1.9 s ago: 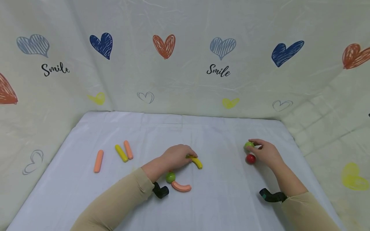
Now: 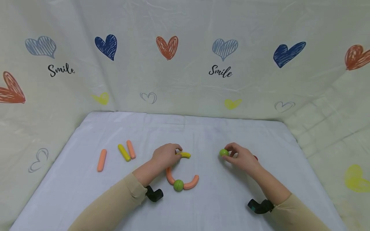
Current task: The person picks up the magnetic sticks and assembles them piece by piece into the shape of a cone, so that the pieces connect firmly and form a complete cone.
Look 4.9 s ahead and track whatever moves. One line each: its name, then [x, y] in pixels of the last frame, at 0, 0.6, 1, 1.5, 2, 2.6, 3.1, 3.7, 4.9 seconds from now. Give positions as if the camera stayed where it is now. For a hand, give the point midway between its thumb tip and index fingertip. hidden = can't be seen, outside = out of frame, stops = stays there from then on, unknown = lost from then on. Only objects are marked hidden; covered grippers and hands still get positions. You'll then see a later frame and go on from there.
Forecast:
green magnetic ball: [224, 153] [213, 155] [206, 157] [200, 158] [195, 158] stops
right hand: [229, 154] [217, 156] [210, 158] [203, 159] [199, 160] [198, 159] [202, 161] [203, 172] [203, 183]

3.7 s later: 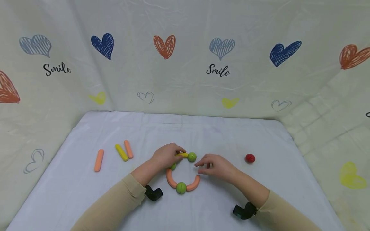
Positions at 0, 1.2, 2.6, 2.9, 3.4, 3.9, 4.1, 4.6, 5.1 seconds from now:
green magnetic ball: [181, 188] [182, 189] [191, 186] [192, 186] [194, 187] [196, 187] [196, 185] [197, 186] [199, 184]
green magnetic ball: [173, 167] [172, 167] [171, 173] [171, 173] [173, 174] stops
pink curved magnetic stick: [195, 185] [195, 184] [199, 176] [199, 176] [201, 177] [201, 177] [201, 176] [201, 174] [201, 172]
pink curved magnetic stick: [171, 180] [171, 182] [177, 186] [177, 186] [179, 187] [181, 188] [182, 187] stops
right hand: [201, 171] [201, 182] [204, 170] [204, 171] [203, 172] [203, 170] [203, 169] [201, 168] [201, 166]

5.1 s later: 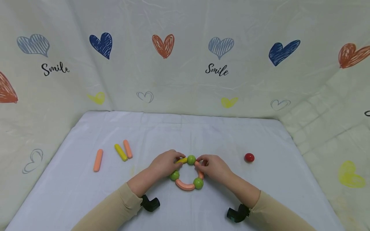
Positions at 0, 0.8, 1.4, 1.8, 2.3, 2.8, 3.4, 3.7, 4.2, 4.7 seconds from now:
green magnetic ball: [191, 160] [187, 153] stops
green magnetic ball: [198, 184] [201, 172] stops
pink curved magnetic stick: [201, 171] [198, 159] stops
pink curved magnetic stick: [184, 187] [188, 179] stops
left hand: [188, 162] [186, 157] [186, 158] [186, 162] [185, 161] [165, 150] [135, 143] [130, 141] [132, 148] [139, 148]
right hand: [200, 166] [197, 156] [200, 158] [203, 164] stops

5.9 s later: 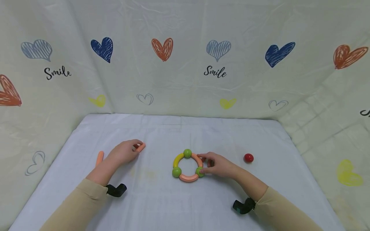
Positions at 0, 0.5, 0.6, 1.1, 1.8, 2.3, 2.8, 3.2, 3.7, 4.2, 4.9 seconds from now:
pink straight magnetic stick: [139, 150] [138, 150] [139, 152] [142, 154] [153, 151] [164, 146] [178, 141] [184, 141] [188, 144] stops
left hand: [146, 147] [143, 147] [143, 148] [147, 150] [159, 150] [170, 145] [184, 141] [191, 141] [194, 145] [195, 145] [192, 142]

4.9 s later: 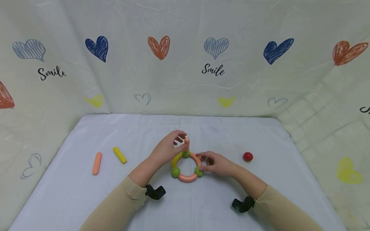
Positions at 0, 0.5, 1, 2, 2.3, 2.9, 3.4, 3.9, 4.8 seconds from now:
yellow straight magnetic stick: [120, 155] [120, 155] [120, 155] [120, 155] [120, 155] [123, 152] [124, 153] [132, 152] [153, 156]
left hand: [191, 141] [172, 138] [138, 142] [122, 152] [124, 152] [127, 152] [130, 154] [138, 153] [164, 154]

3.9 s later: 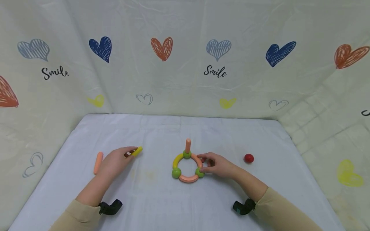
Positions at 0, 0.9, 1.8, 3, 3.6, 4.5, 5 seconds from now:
green magnetic ball: [200, 173] [200, 173] [200, 173] [200, 172] [198, 174] [186, 174] [185, 173]
green magnetic ball: [176, 173] [176, 173] [176, 173] [177, 173] [175, 170] [173, 156] [173, 155]
yellow curved magnetic stick: [177, 160] [177, 160] [177, 160] [179, 158] [180, 157] [184, 151] [184, 150]
pink curved magnetic stick: [198, 160] [198, 160] [198, 160] [197, 160] [198, 161] [195, 167] [194, 168]
pink curved magnetic stick: [188, 180] [188, 180] [188, 180] [188, 180] [185, 179] [174, 168] [173, 168]
pink straight magnetic stick: [188, 146] [188, 146] [188, 146] [188, 146] [190, 145] [195, 145] [196, 146]
yellow straight magnetic stick: [135, 153] [158, 156] [176, 165] [177, 165] [175, 162] [174, 148] [175, 147]
left hand: [140, 153] [165, 155] [183, 166] [179, 174] [178, 170] [175, 156] [175, 159]
right hand: [203, 164] [203, 165] [202, 165] [205, 170] [204, 173] [193, 175] [198, 171]

